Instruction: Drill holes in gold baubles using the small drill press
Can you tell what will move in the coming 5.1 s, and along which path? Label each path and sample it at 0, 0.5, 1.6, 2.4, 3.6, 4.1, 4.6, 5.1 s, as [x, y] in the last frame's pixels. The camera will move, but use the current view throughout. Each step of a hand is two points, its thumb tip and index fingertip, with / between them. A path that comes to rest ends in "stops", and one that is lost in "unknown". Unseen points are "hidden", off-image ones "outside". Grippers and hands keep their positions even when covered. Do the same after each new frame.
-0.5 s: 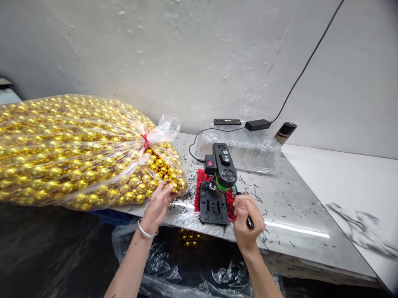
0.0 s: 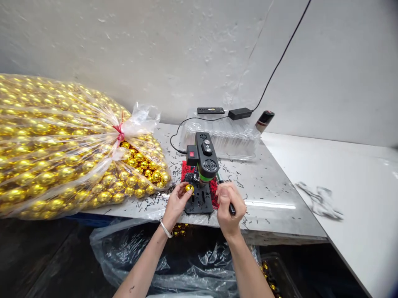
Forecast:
black drill press lever: [232, 209] [230, 211] [223, 215] [236, 208] [231, 211] [230, 212] [222, 215] [229, 214]
gold bauble: [189, 189] [196, 193] [199, 193] [194, 229] hidden hidden hidden hidden
gold bauble: hidden hidden hidden hidden [177, 193] [197, 191] stops
left hand: [193, 189]/[190, 184] [198, 196]/[197, 187] [202, 196]/[200, 188] [199, 231]/[193, 212] [174, 191]/[175, 184] [199, 195]/[198, 186] stops
right hand: [223, 190]/[219, 202] [222, 194]/[217, 207] [219, 206]/[212, 211] [225, 189]/[221, 205] [222, 194]/[218, 208] [221, 195]/[217, 208] [218, 205]/[212, 211] [222, 197]/[217, 208]

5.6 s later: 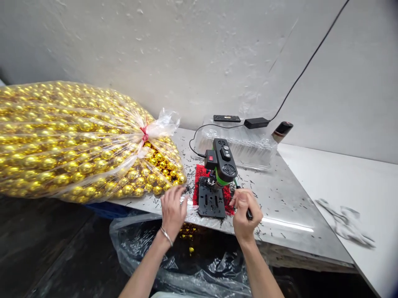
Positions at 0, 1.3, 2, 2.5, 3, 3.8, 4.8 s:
black drill press lever: [249, 214] [247, 216] [239, 219] [245, 220] [249, 214] [248, 216] [252, 214]
gold bauble: hidden [208, 195] [213, 196] [213, 196] [207, 236] hidden hidden
gold bauble: hidden hidden hidden hidden hidden [177, 180] [209, 195]
left hand: [187, 198]/[187, 190] [210, 198]/[207, 189] [214, 199]/[212, 191] [214, 199]/[213, 190] [194, 209]/[197, 200] [177, 179]/[179, 173] [212, 197]/[210, 191]
right hand: [240, 195]/[233, 207] [239, 198]/[233, 209] [234, 207]/[227, 214] [240, 202]/[233, 211] [240, 196]/[235, 208] [239, 199]/[232, 209] [241, 196]/[236, 206]

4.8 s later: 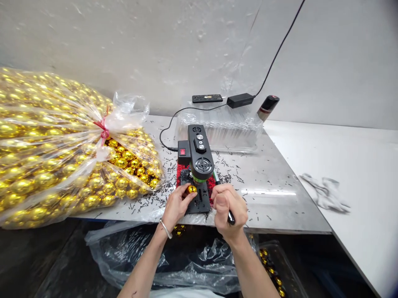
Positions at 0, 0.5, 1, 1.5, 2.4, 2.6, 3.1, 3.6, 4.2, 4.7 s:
black drill press lever: [231, 218] [222, 221] [218, 219] [234, 210] [228, 217] [227, 216] [230, 215] [226, 220] [215, 219] [231, 217]
gold bauble: [192, 190] [196, 190] [196, 190] [191, 204] hidden hidden hidden hidden hidden hidden
gold bauble: hidden hidden hidden hidden hidden [147, 171] [188, 188] [196, 190] [196, 190] [194, 227]
left hand: [194, 192]/[193, 184] [197, 193]/[197, 187] [197, 193]/[197, 186] [194, 209]/[193, 198] [161, 174]/[161, 175] [152, 172]/[149, 167] [193, 190]/[190, 184] [197, 193]/[196, 185] [197, 193]/[196, 185] [194, 231]/[190, 215]
right hand: [218, 196]/[213, 209] [215, 207]/[209, 214] [215, 209]/[207, 212] [220, 189]/[216, 207] [217, 196]/[212, 212] [217, 197]/[212, 212] [219, 194]/[213, 207] [216, 201]/[212, 214] [213, 209]/[206, 214] [221, 194]/[215, 209]

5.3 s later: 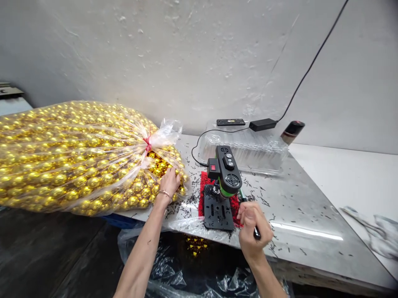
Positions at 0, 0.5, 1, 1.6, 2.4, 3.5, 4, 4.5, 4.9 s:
black drill press lever: [256, 233] [259, 232] [260, 232] [259, 234] [248, 237] [257, 231] [256, 231] [260, 229] [261, 229]
gold bauble: hidden [199, 203] [215, 205] [220, 205] [219, 206] hidden hidden hidden hidden
gold bauble: hidden hidden hidden hidden hidden hidden hidden [192, 196] [212, 201]
left hand: [179, 174]/[178, 171] [204, 205]/[204, 199] [217, 208]/[215, 200] [220, 208]/[220, 202] [220, 210]/[219, 202] [189, 209]/[191, 201] [188, 184]/[187, 183] [190, 193]/[191, 193] [215, 202]/[209, 197]
right hand: [247, 211]/[242, 226] [248, 210]/[244, 225] [247, 210]/[243, 224] [246, 213]/[241, 225] [243, 224]/[235, 229] [247, 208]/[243, 225] stops

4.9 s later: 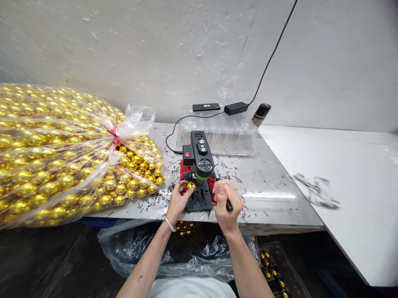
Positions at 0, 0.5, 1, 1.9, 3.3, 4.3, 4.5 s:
black drill press lever: [229, 205] [227, 208] [220, 212] [221, 212] [225, 209] stops
gold bauble: [191, 186] [197, 190] [198, 191] [198, 189] hidden hidden hidden
left hand: [194, 187]/[188, 184] [200, 193]/[198, 186] [201, 193]/[198, 187] [200, 192]/[199, 185] [164, 181]/[165, 183] [196, 192]/[195, 185] [198, 193]/[197, 184]
right hand: [220, 189]/[216, 203] [218, 192]/[214, 205] [216, 203]/[210, 208] [216, 198]/[210, 208] [218, 192]/[213, 205] stops

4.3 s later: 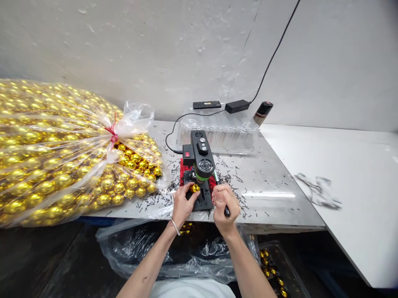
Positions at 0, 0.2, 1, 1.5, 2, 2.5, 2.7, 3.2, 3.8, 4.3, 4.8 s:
black drill press lever: [226, 211] [227, 212] [216, 212] [231, 205] [228, 210] [226, 210] [227, 210] [227, 211] [220, 213] [232, 205] [228, 209]
gold bauble: [195, 189] [199, 190] [198, 189] [198, 219] hidden hidden hidden hidden hidden hidden hidden
gold bauble: hidden hidden hidden hidden hidden [166, 181] [186, 188] [198, 190] [199, 189] [198, 208] hidden
left hand: [197, 191]/[195, 184] [199, 193]/[197, 184] [200, 194]/[198, 185] [201, 226]/[199, 211] [160, 168]/[159, 172] [165, 180]/[164, 174] [190, 189]/[186, 183] [200, 193]/[199, 185] [200, 192]/[198, 185] [201, 213]/[199, 201] [156, 170]/[160, 167]
right hand: [219, 194]/[214, 207] [218, 195]/[214, 207] [214, 203]/[209, 209] [222, 187]/[217, 201] [220, 192]/[214, 204] [219, 193]/[213, 205] [219, 194]/[214, 206] [218, 195]/[213, 207] [217, 203]/[210, 209] [222, 187]/[217, 201] [219, 192]/[214, 205]

